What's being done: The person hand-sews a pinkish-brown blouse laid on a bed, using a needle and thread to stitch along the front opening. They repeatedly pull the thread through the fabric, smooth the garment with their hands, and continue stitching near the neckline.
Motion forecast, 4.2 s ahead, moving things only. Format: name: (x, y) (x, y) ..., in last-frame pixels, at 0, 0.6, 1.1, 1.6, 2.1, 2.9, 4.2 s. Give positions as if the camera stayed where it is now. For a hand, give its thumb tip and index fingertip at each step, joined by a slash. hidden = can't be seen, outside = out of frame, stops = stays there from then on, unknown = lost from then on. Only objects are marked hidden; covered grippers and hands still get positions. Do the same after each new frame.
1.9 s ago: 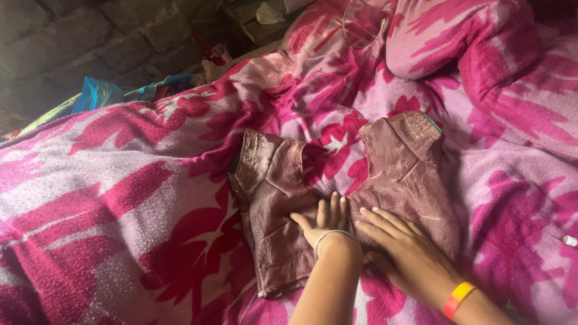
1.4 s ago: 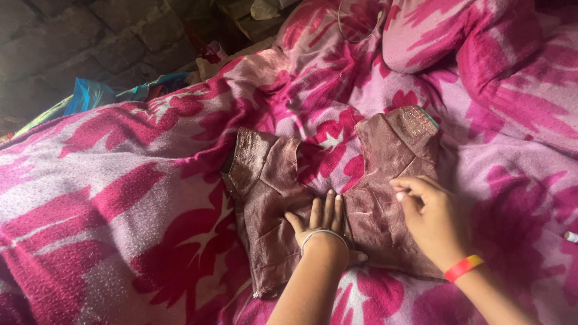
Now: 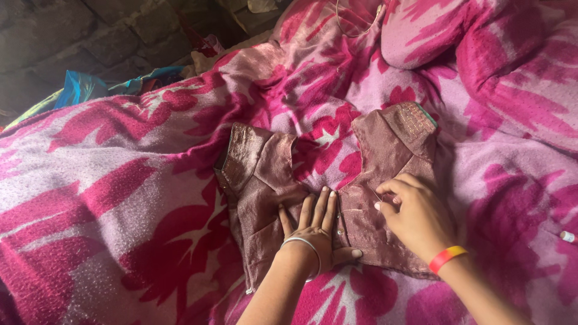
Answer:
sewing needle with thread: (377, 196) (375, 191) (344, 221) (342, 218) (343, 218) (340, 218) (349, 218)
left hand: (363, 258)/(330, 191) (359, 268)/(329, 191) (359, 265)/(327, 193) (341, 231)/(331, 201) (333, 225)/(331, 211) (331, 221)/(327, 211) (338, 217)/(337, 212)
right hand: (383, 206)/(382, 196) (379, 194)/(377, 195) (353, 226)/(352, 224) (353, 221)/(355, 222) (353, 221)/(356, 221) (350, 219)/(350, 216) (357, 218)/(355, 213)

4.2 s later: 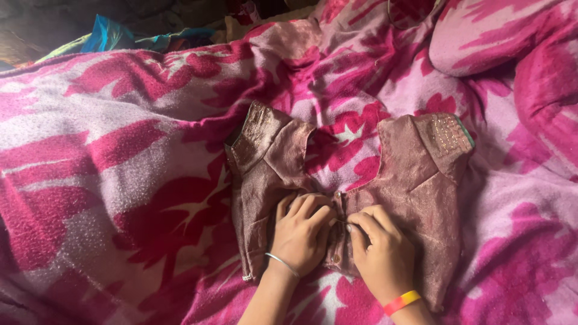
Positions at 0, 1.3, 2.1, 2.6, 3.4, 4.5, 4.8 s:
left hand: (332, 220)/(333, 215) (322, 219)/(321, 208) (327, 224)/(325, 192) (327, 215)/(326, 189) (331, 216)/(329, 187) (332, 201)/(314, 189) (327, 195)/(318, 193)
right hand: (352, 225)/(351, 219) (356, 199)/(358, 196) (359, 199)/(362, 201) (354, 198)/(357, 196) (357, 197)/(360, 197) (348, 200)/(350, 199) (351, 198)/(354, 198)

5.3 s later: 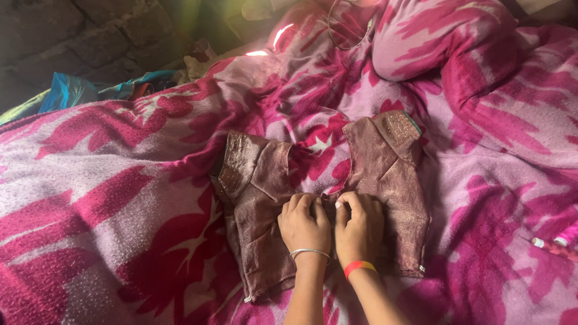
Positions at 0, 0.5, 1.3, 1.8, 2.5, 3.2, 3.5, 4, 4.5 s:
pinkish-brown blouse: (327, 204) (328, 207) (337, 228) (336, 229) (335, 217) (339, 204) (338, 203) stops
sewing needle with thread: hidden hidden hidden hidden hidden hidden hidden (337, 186) (344, 167)
left hand: (317, 199)/(315, 199) (317, 197)/(313, 198) (306, 179)/(303, 147) (283, 187)/(298, 128) (288, 223)/(293, 211) (312, 200)/(327, 183) (317, 202)/(331, 190) (329, 200)/(325, 195) (329, 172)/(336, 165)
right hand: (340, 204)/(341, 203) (339, 202)/(343, 201) (367, 151)/(360, 142) (398, 163)/(360, 146) (356, 204)/(330, 191) (356, 197)/(344, 190) (362, 198)/(344, 186) (363, 197)/(351, 190) (366, 169)/(364, 170)

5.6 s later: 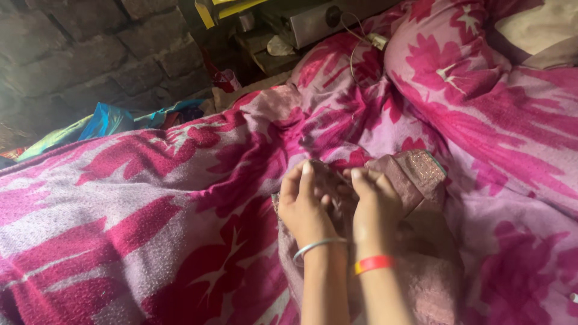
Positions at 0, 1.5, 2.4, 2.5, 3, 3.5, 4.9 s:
pinkish-brown blouse: (379, 230) (430, 202) (390, 138) (363, 135) (324, 150) (330, 138) (376, 178)
sewing needle with thread: hidden outside outside outside outside (432, 3) (298, 64)
left hand: (305, 167)/(309, 166) outside outside outside (228, 77)/(248, 62) (269, 87)/(276, 74) (305, 106)/(312, 105)
right hand: (357, 172)/(351, 172) outside outside outside outside outside (363, 30)/(351, 59)

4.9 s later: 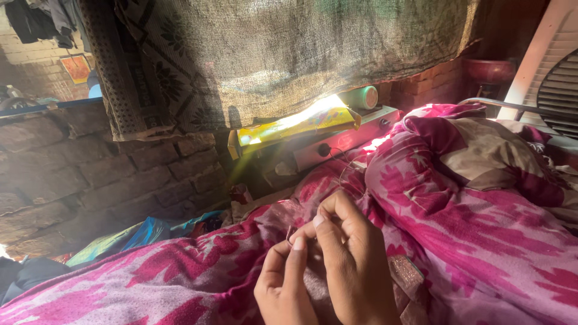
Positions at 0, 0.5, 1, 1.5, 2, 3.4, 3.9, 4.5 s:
pinkish-brown blouse: (348, 293) (328, 291) (338, 304) (345, 312) (354, 318) outside outside outside
sewing needle with thread: (290, 232) (373, 206) (303, 246) (310, 244) (301, 230) (350, 259) (344, 275) (349, 281)
left hand: (298, 241)/(303, 239) (278, 248)/(289, 242) (281, 255)/(286, 243) (286, 259)/(295, 253) (273, 258)/(282, 258) (325, 291)/(332, 291) (326, 294)/(330, 296) (339, 295)/(340, 299)
right hand: (321, 216)/(317, 228) (383, 199)/(377, 196) (315, 238)/(312, 243) (321, 228)/(320, 231) (310, 225)/(305, 227) (360, 256)/(359, 257) (350, 269)/(352, 261) (357, 272)/(359, 255)

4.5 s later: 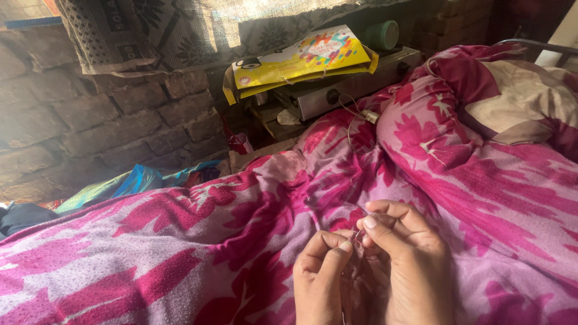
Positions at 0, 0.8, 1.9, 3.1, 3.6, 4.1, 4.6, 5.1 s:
pinkish-brown blouse: (364, 293) (363, 285) (355, 284) (370, 310) (354, 317) (359, 316) (366, 318) (368, 319)
sewing needle with thread: (359, 232) (361, 229) (364, 220) (320, 243) (332, 252) (391, 246) (339, 286) (349, 277)
left hand: (345, 246)/(347, 250) (342, 242)/(345, 242) (323, 245)/(317, 248) (327, 255)/(308, 233) (316, 266)/(312, 262) (330, 304)/(333, 297) (322, 307)/(325, 304) (327, 301)/outside
right hand: (369, 222)/(372, 205) (376, 220)/(379, 211) (377, 219)/(380, 217) (330, 242)/(332, 249) (347, 246)/(346, 250) (399, 243)/(397, 244) (352, 276)/(351, 283) (362, 272)/(359, 275)

